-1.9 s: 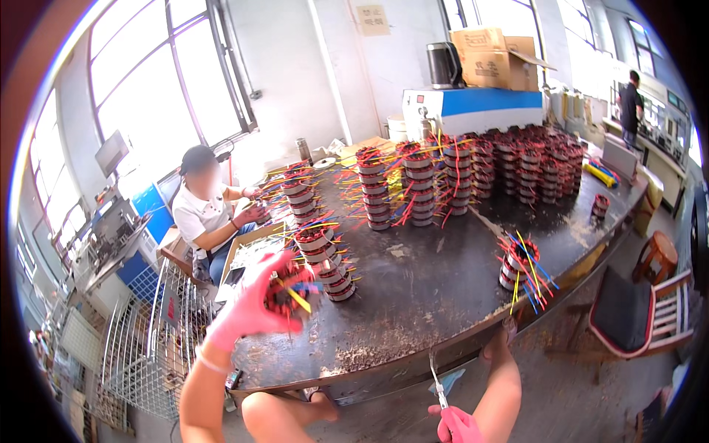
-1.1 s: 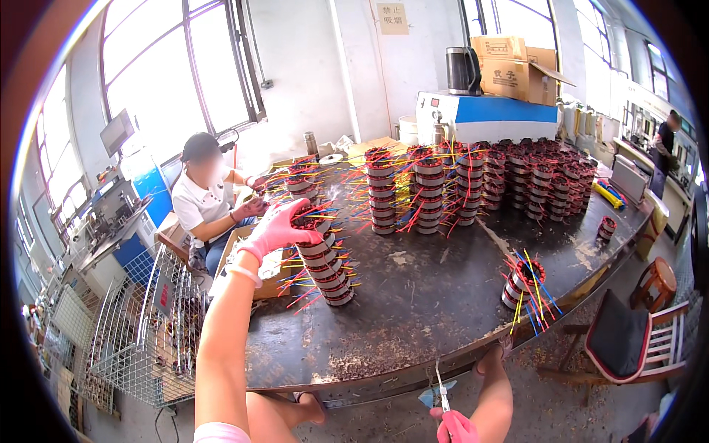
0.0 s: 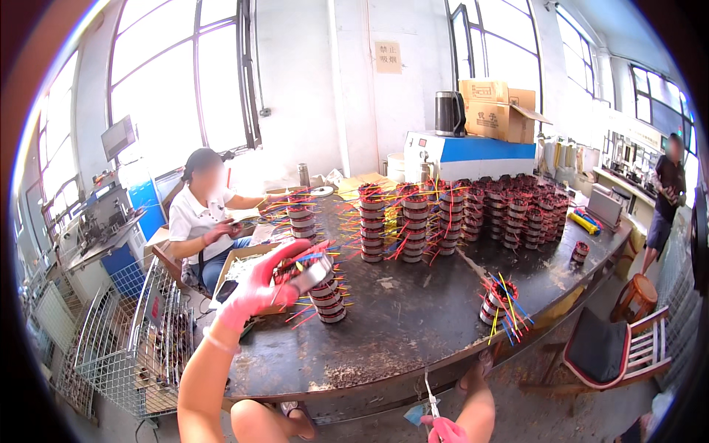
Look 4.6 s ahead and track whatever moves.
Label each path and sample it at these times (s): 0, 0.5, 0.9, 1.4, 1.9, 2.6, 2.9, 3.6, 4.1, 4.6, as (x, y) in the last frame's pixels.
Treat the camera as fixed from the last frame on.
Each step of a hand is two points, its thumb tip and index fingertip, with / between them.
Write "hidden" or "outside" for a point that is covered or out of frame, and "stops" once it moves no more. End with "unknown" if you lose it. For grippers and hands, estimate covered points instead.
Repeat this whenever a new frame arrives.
slim metal gas torch: (433, 405) (424, 411) (426, 411) (424, 411) (424, 409) (424, 409) (402, 415) (391, 423) (401, 419) (404, 420)
wound stator with colored leads: (302, 274) (289, 312) (294, 316) (299, 309) (300, 307) (302, 306) (289, 312) (296, 320) (304, 327) (308, 331)
left hand: (294, 296)/(307, 243) (263, 370)/(288, 282) (278, 372)/(290, 285) (300, 356)/(290, 272) unknown
right hand: (439, 416)/(434, 437) (430, 425)/(413, 425) (431, 427)/(414, 427) (432, 424)/outside (430, 421)/(428, 441) (431, 421)/(420, 437) (411, 434)/(393, 434) outside/(381, 442) (410, 440)/(389, 439) (412, 440)/(392, 439)

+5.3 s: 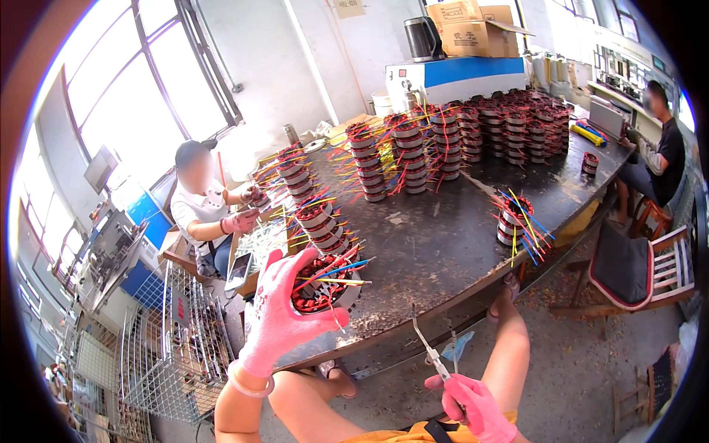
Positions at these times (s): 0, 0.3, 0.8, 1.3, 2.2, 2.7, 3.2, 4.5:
slim metal gas torch: (436, 361) (440, 358) (460, 333) (458, 336) (459, 340) (473, 337) (481, 323) (472, 310)
wound stator with colored leads: (326, 287) (312, 258) (296, 195) (309, 200) (304, 204) (302, 210) (303, 200) (287, 178)
stack of wired stators: (327, 234) (327, 234) (327, 234) (327, 234) (327, 234) (331, 237) (329, 228) (309, 207)
left hand: (345, 322)/(311, 253) (328, 285)/(298, 232) (311, 202)/(292, 178) (320, 207)/(301, 182) (345, 277)/(320, 266) (355, 265)/(313, 259) (354, 258)/(313, 252) (332, 237)/(295, 230)
right hand: (448, 382)/(429, 383) (455, 376)/(432, 381) (472, 346)/(460, 362) (470, 347)/(460, 362) (473, 355)/(452, 360) (485, 351)/(463, 357) (492, 336)/(475, 349) (482, 323)/(465, 326)

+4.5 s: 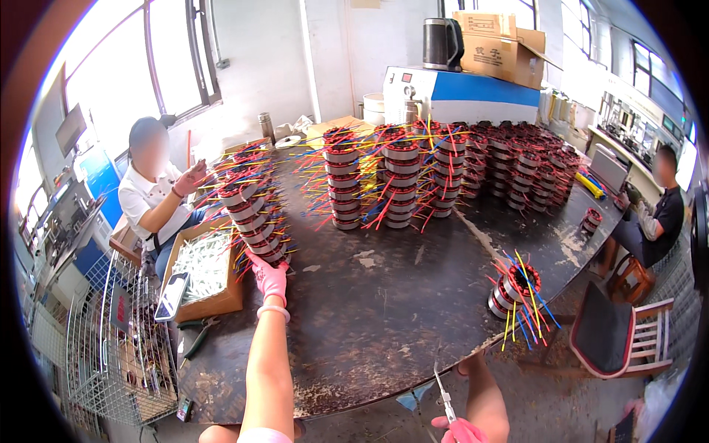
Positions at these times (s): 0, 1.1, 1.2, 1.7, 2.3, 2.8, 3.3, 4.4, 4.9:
slim metal gas torch: (448, 404) (560, 350) (572, 341) (573, 327) (574, 328) (575, 328) (578, 330) (573, 383) (570, 395)
stack of wired stators: (401, 188) (401, 188) (401, 188) (393, 180) (387, 180) (384, 184) (387, 197) (405, 274) (407, 282)
wound stator with colored leads: (402, 150) (402, 150) (402, 150) (404, 148) (399, 148) (399, 151) (403, 161) (435, 249) (444, 261)
left hand: (285, 263)/(243, 249) (399, 243)/(378, 221) (401, 231)/(375, 211) (408, 214)/(377, 195) (401, 215)/(370, 195) (400, 220)/(367, 201) (402, 233)/(369, 212) (424, 315)/(382, 279) (428, 324)/(381, 280)
right hand: (458, 423)/(436, 420) (565, 370)/(541, 365) (578, 359)/(556, 360) (577, 345)/(559, 339) (576, 350)/(557, 338) (577, 348)/(558, 339) (581, 349)/(560, 345) (575, 405)/(550, 400) (573, 415)/(545, 410)

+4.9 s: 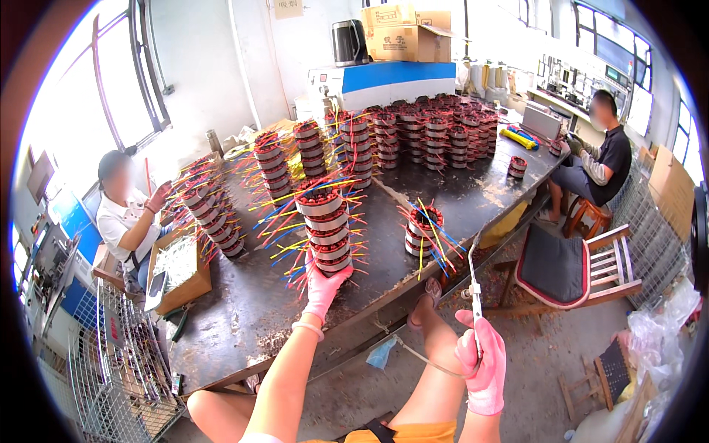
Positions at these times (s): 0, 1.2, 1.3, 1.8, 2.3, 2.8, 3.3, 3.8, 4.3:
slim metal gas torch: (476, 299) (348, 379) (337, 384) (325, 390) (320, 392) stops
wound stator with colored leads: (319, 199) (242, 334) (246, 340) stops
left hand: (353, 268)/(312, 241) (268, 354)/(249, 309) (270, 360)/(251, 318) (267, 361)/(253, 320) stops
right hand: (484, 317)/(458, 318) (360, 396)/(352, 399) (348, 403)/(340, 405) (332, 407)/(328, 410) (328, 407)/(322, 410) stops

